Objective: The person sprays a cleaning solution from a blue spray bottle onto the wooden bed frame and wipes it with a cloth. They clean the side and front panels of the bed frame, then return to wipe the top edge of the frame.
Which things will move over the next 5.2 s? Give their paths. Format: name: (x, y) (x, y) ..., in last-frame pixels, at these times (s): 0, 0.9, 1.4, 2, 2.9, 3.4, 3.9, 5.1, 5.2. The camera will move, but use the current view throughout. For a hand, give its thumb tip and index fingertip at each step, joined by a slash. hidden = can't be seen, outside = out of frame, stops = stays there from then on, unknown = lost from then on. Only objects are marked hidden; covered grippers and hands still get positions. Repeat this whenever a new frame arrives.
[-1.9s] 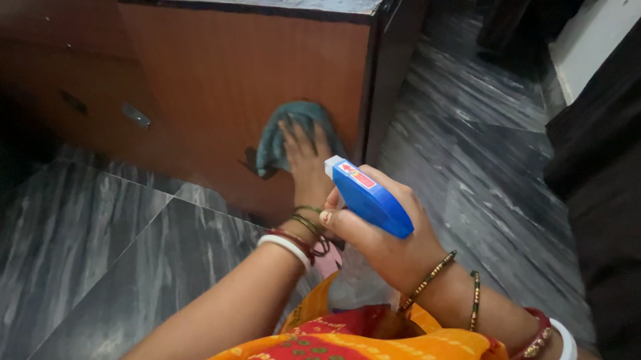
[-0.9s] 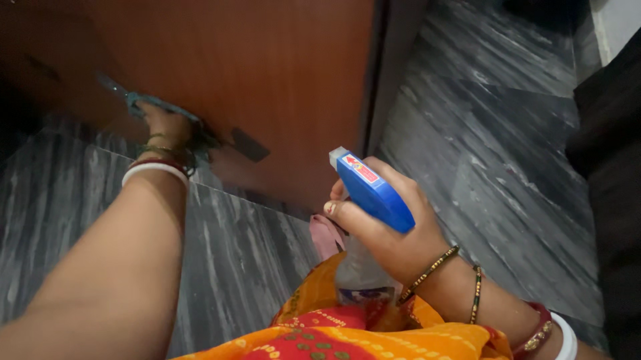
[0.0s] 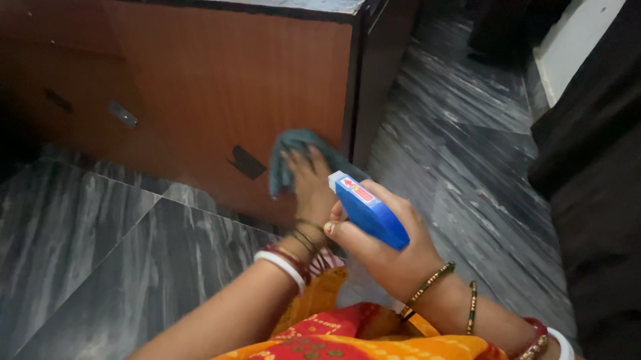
blue-topped spray bottle: (371, 212) (351, 219) (352, 211) (349, 207) (347, 216) (343, 227) (346, 225) (356, 226) (357, 225)
teal cleaning cloth: (297, 157) (189, 153) (157, 103) (225, 66) (201, 74) (193, 127) (179, 123) (291, 89) (278, 88)
left hand: (340, 180)/(305, 143) (216, 147)/(173, 134) (185, 93)/(137, 76) (285, 87)/(249, 29) (251, 92)/(192, 41) (205, 111)/(160, 107) (184, 81)/(142, 55) (270, 89)/(259, 50) (264, 93)/(252, 53)
right hand: (332, 227)/(337, 216) (319, 234)/(323, 228) (319, 226)/(324, 217) (312, 225)/(320, 217) (309, 234)/(315, 225) (304, 241)/(312, 237) (310, 240)/(316, 231) (320, 243)/(324, 232) (322, 242)/(327, 233)

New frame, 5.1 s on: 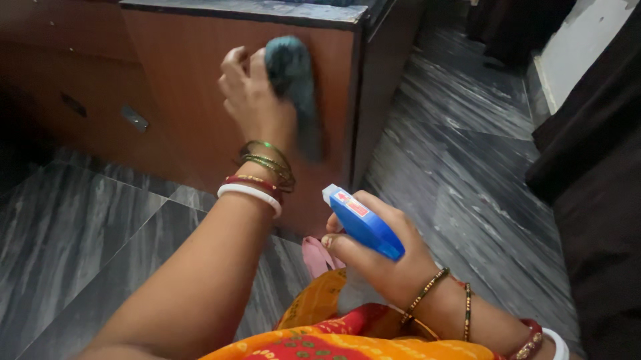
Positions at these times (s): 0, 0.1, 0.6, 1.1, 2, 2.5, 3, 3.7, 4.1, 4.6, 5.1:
teal cleaning cloth: (294, 88) (282, 88) (288, 98) (286, 66) (272, 49) (276, 160) (241, 84) (243, 33) (289, 153) (305, 66) (328, 211)
left hand: (273, 89)/(263, 49) (268, 93)/(256, 53) (320, 123)/(313, 84) (296, 86)/(305, 59) (271, 57)/(283, 32) (287, 175)/(290, 150) (245, 103)/(254, 74) (238, 31)/(247, 3) (287, 157)/(295, 136) (308, 69)/(322, 39) (319, 202)/(320, 183)
right hand: (330, 241)/(333, 231) (331, 240)/(336, 231) (335, 238)/(337, 228) (335, 238)/(339, 229) (334, 237)/(338, 228) (331, 236)/(337, 228) (335, 239)/(337, 230) (332, 239)/(336, 230) (329, 239)/(337, 230) (333, 241)/(340, 229) (341, 236)/(350, 223)

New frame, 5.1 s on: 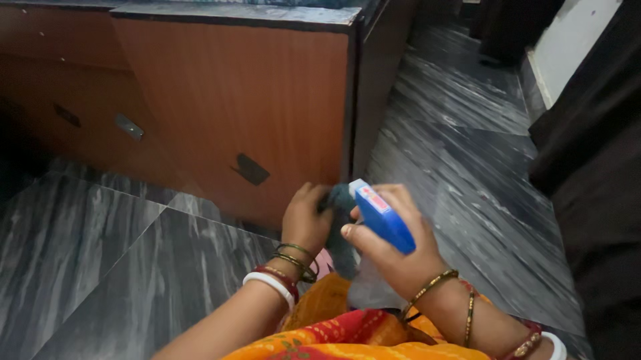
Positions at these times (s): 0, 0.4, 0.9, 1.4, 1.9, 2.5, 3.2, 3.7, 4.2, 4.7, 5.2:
blue-topped spray bottle: (383, 218) (375, 201) (337, 215) (299, 206) (295, 207) (279, 205) (296, 197) (274, 91) (313, 98) (308, 105) (299, 116)
teal cleaning cloth: (339, 215) (338, 204) (315, 200) (340, 175) (353, 155) (353, 193) (353, 181) (348, 140) (362, 168) (353, 169) (347, 207)
left hand: (330, 206)/(331, 189) (331, 190)/(334, 176) (352, 299)/(326, 211) (329, 233)/(299, 193) (317, 231)/(292, 198) (301, 230)/(292, 208) (318, 216)/(309, 204) (301, 112)/(292, 99) (323, 124)/(310, 88) (322, 126)/(305, 92) (318, 133)/(303, 92)
right hand: (351, 230)/(359, 219) (338, 207)/(342, 198) (306, 236)/(320, 199) (338, 193)/(342, 176) (368, 120)/(372, 105) (368, 170)/(365, 156) (361, 165)/(366, 143) (352, 126)/(365, 101) (370, 162)/(375, 145) (354, 141)/(362, 114) (355, 184)/(361, 165)

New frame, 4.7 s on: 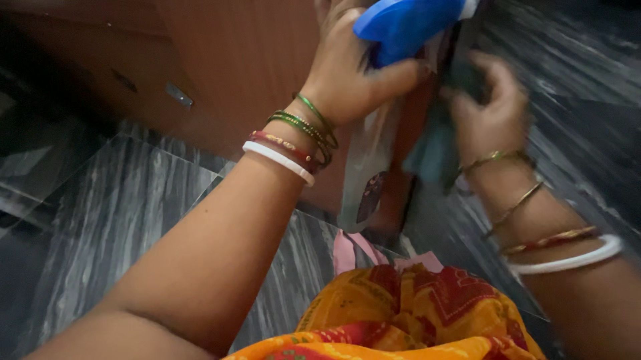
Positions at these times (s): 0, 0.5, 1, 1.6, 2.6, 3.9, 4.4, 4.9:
blue-topped spray bottle: (406, 44) (399, 54) (416, 65) (416, 56) (368, 94) (405, 58) (418, 61) (409, 53)
teal cleaning cloth: (443, 128) (426, 173) (408, 253) (409, 209) (395, 279) (414, 223) (407, 258) (426, 205)
left hand: (421, 70)/(404, 27) (423, 76)/(409, 22) (434, 95)/(430, 38) (432, 85)/(422, 33) (384, 115)/(382, 69) (429, 82)/(412, 34) (436, 84)/(434, 34) (429, 80)/(413, 37)
right hand: (448, 94)/(464, 60) (438, 148)/(448, 125) (400, 221)/(405, 209) (408, 202)/(429, 145) (361, 245)/(360, 224) (433, 189)/(434, 169) (415, 223)/(415, 210) (444, 167)/(451, 144)

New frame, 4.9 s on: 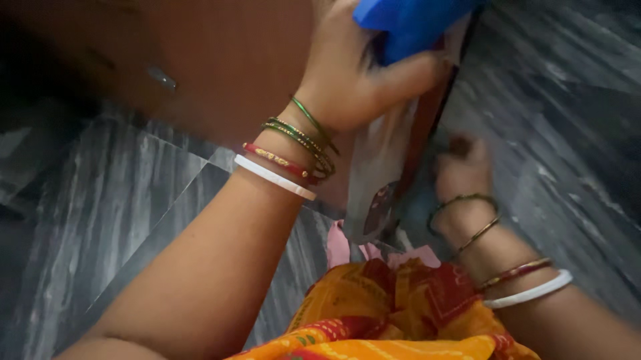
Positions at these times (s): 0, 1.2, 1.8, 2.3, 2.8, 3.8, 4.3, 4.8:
blue-topped spray bottle: (409, 40) (394, 62) (420, 45) (409, 19) (384, 3) (287, 193) (290, 167) (287, 181)
teal cleaning cloth: (425, 195) (408, 240) (410, 238) (419, 195) (414, 148) (356, 174) (343, 148) (357, 172)
left hand: (429, 69)/(413, 22) (426, 84)/(427, 66) (452, 69)/(441, 26) (430, 48)/outside (403, 45)/outside (299, 199)/(291, 198) (302, 175)/(294, 174) (299, 191)/(288, 184)
right hand: (444, 156)/(452, 133) (417, 209)/(415, 200) (410, 211)/(409, 202) (434, 170)/(437, 152) (432, 116)/(449, 98) (355, 195)/(339, 169) (341, 179)/(333, 141) (346, 196)/(335, 167)

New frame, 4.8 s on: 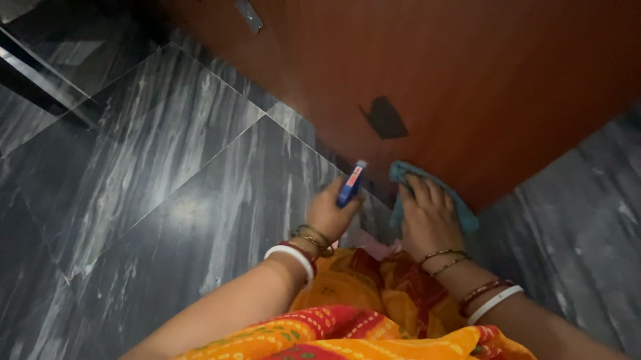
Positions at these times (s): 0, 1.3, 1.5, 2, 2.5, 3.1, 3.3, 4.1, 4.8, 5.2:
blue-topped spray bottle: (351, 186) (190, 243) (252, 208) (222, 233) (202, 226) (251, 207) (251, 204) (248, 210) stops
teal cleaning cloth: (426, 195) (408, 186) (410, 183) (406, 186) (395, 187) (377, 189) (364, 189) (361, 150) (370, 147) (369, 157)
left hand: (361, 199)/(349, 189) (208, 248)/(196, 250) (267, 213)/(257, 215) (236, 237)/(223, 240) (219, 229)/(206, 236) (271, 207)/(251, 206) (271, 204)/(248, 203) (364, 141)/(350, 134) (363, 128)/(352, 123) (357, 127)/(348, 122)
right hand: (408, 216)/(403, 184) (407, 205)/(405, 174) (411, 207)/(406, 174) (407, 209)/(403, 176) (395, 207)/(393, 173) (382, 207)/(382, 179) (379, 204)/(377, 176) (500, 100)/(505, 61) (512, 109)/(612, 58) (501, 124)/(595, 97)

